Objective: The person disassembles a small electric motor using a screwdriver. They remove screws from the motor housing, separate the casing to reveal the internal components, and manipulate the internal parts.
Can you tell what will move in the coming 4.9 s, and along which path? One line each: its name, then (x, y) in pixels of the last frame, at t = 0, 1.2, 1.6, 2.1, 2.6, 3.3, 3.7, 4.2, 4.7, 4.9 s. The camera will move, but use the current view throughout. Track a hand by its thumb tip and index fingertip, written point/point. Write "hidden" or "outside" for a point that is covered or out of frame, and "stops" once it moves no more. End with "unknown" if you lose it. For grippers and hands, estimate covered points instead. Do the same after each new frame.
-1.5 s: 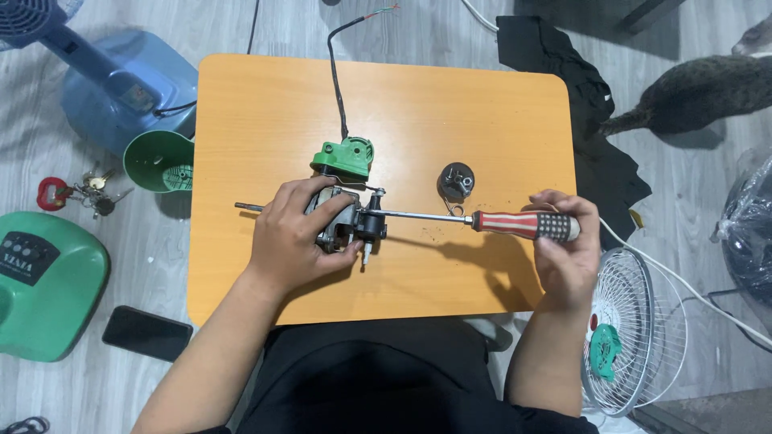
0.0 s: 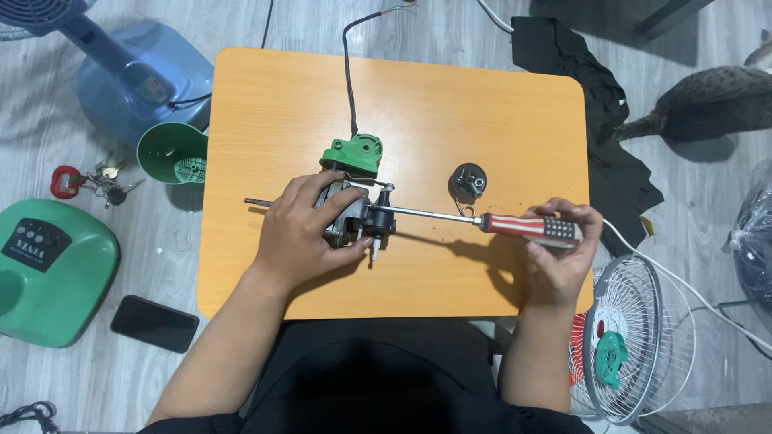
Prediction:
screwdriver with stars-and-stripes handle: (489, 223) (483, 226) (434, 239) hidden hidden (423, 237) (423, 237) (423, 237) (425, 237) (441, 231)
small metal screw: hidden hidden hidden hidden hidden (443, 204) (480, 180) hidden hidden hidden
left hand: (368, 238)/(364, 191) (371, 231)/(361, 196) (370, 233)/(362, 197) (371, 240)/(367, 207) (373, 239)/(366, 205) (369, 236)/(364, 201) (369, 235)/(364, 198) (368, 235)/(363, 199) (363, 227)/(360, 196) (361, 225)/(357, 196)
right hand: (530, 242)/(575, 210) (509, 243)/(532, 250) (429, 266)/(436, 256) (380, 231)/(378, 219) (378, 227)/(377, 216) (445, 211)/(445, 199) (489, 185)/(491, 177) (494, 191)/(493, 178) (443, 284)/(456, 250) (470, 271)/(479, 247)

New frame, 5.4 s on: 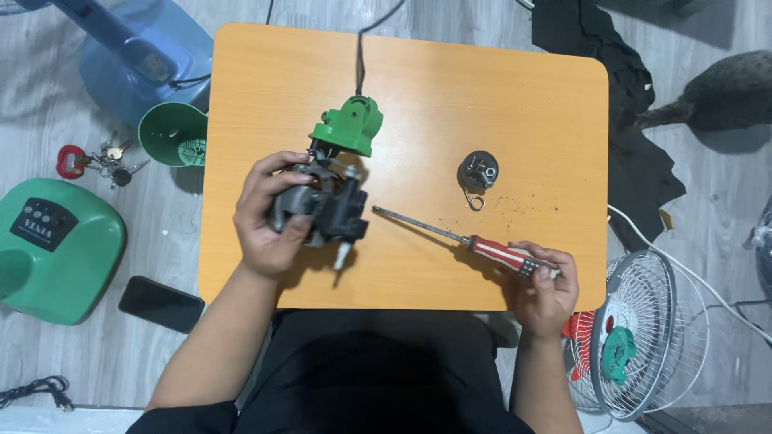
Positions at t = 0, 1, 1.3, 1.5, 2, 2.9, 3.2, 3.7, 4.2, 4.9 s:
electric fan motor with green bracket and cord: (314, 203) (253, 179) (261, 181) (273, 181) (274, 178) (332, 170) (349, 151) (349, 142) stops
screwdriver with stars-and-stripes handle: (475, 244) (505, 245) (506, 246) (506, 246) (509, 249) (456, 269) (471, 255) (464, 221) (469, 217) (459, 228)
left hand: (312, 221)/(314, 179) (259, 223)/(241, 154) (278, 231)/(244, 147) (286, 237)/(245, 143) (316, 213)/(261, 148) (341, 211)/(349, 124) (370, 180)/(366, 112) (372, 169)/(359, 109) stops
right hand: (543, 267)/(535, 254) (583, 258)/(576, 242) (584, 257)/(576, 242) (586, 256)/(576, 242) (590, 260)/(581, 247) (477, 312)/(500, 308) (505, 288)/(536, 293) (506, 254)/(533, 259) (515, 250)/(539, 255) (490, 269)/(521, 277)

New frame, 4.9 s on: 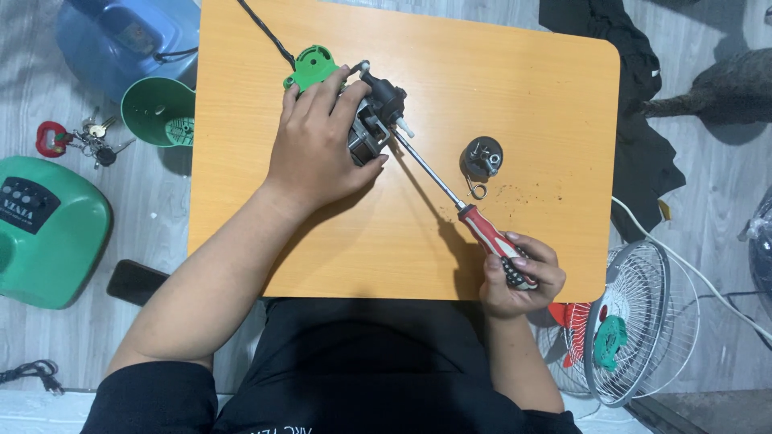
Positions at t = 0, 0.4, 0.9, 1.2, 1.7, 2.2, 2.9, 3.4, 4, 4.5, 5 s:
screwdriver with stars-and-stripes handle: (466, 211) (469, 208) (475, 200) (463, 207) (467, 204) (472, 200) (476, 193) (474, 195) (471, 194) (469, 193) (468, 188)
left hand: (378, 147)/(363, 85) (378, 148)/(362, 83) (377, 149)/(365, 85) (379, 144)/(362, 82) (378, 146)/(363, 86) (379, 143)/(362, 83) (376, 144)/(358, 81) (381, 147)/(364, 82) (386, 150)/(378, 98) outside/(472, 415) (375, 158)/(351, 73)
right hand: (495, 255)/(527, 263) (502, 248)/(534, 257) (519, 237)/(545, 243) (515, 270)/(526, 235) (485, 259)/(497, 264) (504, 256)/(551, 253) (538, 239)/(552, 204) (526, 233)/(543, 217) (506, 233)/(518, 232) (503, 233)/(514, 234) (505, 229)/(526, 211)

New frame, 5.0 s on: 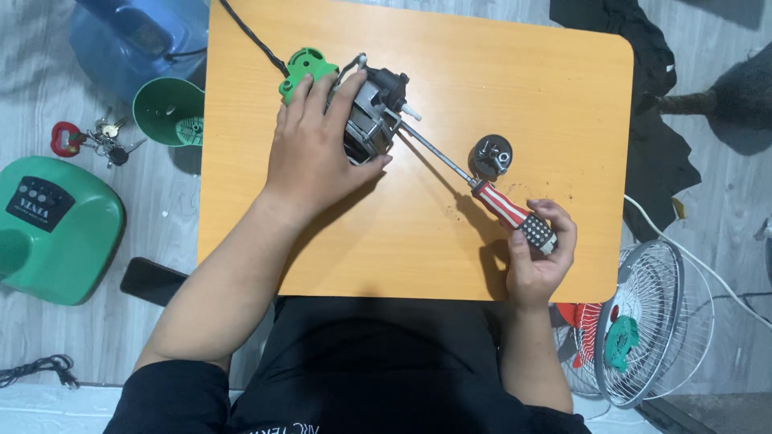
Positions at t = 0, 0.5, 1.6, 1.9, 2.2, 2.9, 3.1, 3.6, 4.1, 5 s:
screwdriver with stars-and-stripes handle: (478, 187) (484, 192) (482, 198) (483, 195) (485, 195) (486, 192) (490, 191) (466, 205) (433, 209) (430, 207)
left hand: (383, 157)/(359, 71) (376, 155)/(364, 76) (377, 154)/(364, 76) (376, 155)/(363, 75) (378, 156)/(365, 76) (376, 155)/(363, 74) (376, 155)/(363, 74) (375, 157)/(365, 74) (369, 164)/(364, 80) (378, 160)/(351, 68)
right hand: (516, 229)/(537, 210) (509, 240)/(553, 232) (530, 233)/(558, 219) (534, 240)/(539, 229) (510, 237)/(561, 225) (522, 238)/(559, 235) (529, 238)/(559, 240) (492, 256)/(513, 248) (431, 256)/(449, 235) (412, 118)/(416, 120)

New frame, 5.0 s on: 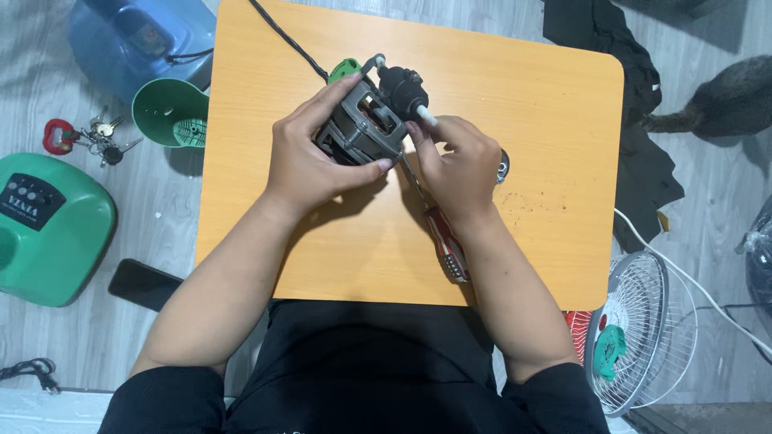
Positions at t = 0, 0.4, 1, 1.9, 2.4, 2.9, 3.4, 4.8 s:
right hand: (415, 125)/(419, 126) (421, 125)/(420, 117) (427, 131)/(430, 118) (422, 124)/(430, 118) (420, 134)/(425, 122) (414, 136)/(417, 146) (416, 131)/(429, 121) (508, 172)/(503, 155)

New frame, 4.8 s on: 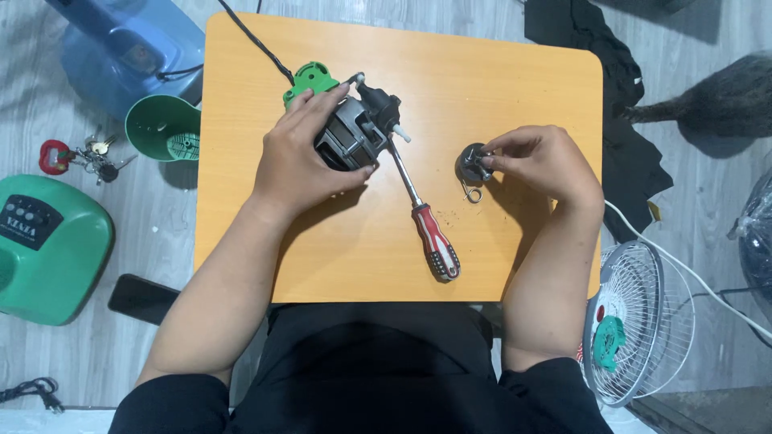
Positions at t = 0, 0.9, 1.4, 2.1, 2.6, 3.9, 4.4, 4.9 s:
electric fan motor with green bracket and cord: (347, 129) (350, 132) (341, 135) (334, 137) (332, 141) stops
left hand: (369, 169)/(350, 85) (354, 174)/(359, 96) (337, 187)/(353, 109) (334, 187)/(350, 108) (334, 187)/(352, 117) (332, 187)/(353, 117) (341, 193)/(348, 118) (343, 189)/(348, 116)
right hand: (494, 167)/(488, 151) (482, 130)/(478, 119) (487, 127)/(478, 125) (409, 159)/(402, 130) (381, 207)/(374, 118) (391, 172)/(374, 120) stops

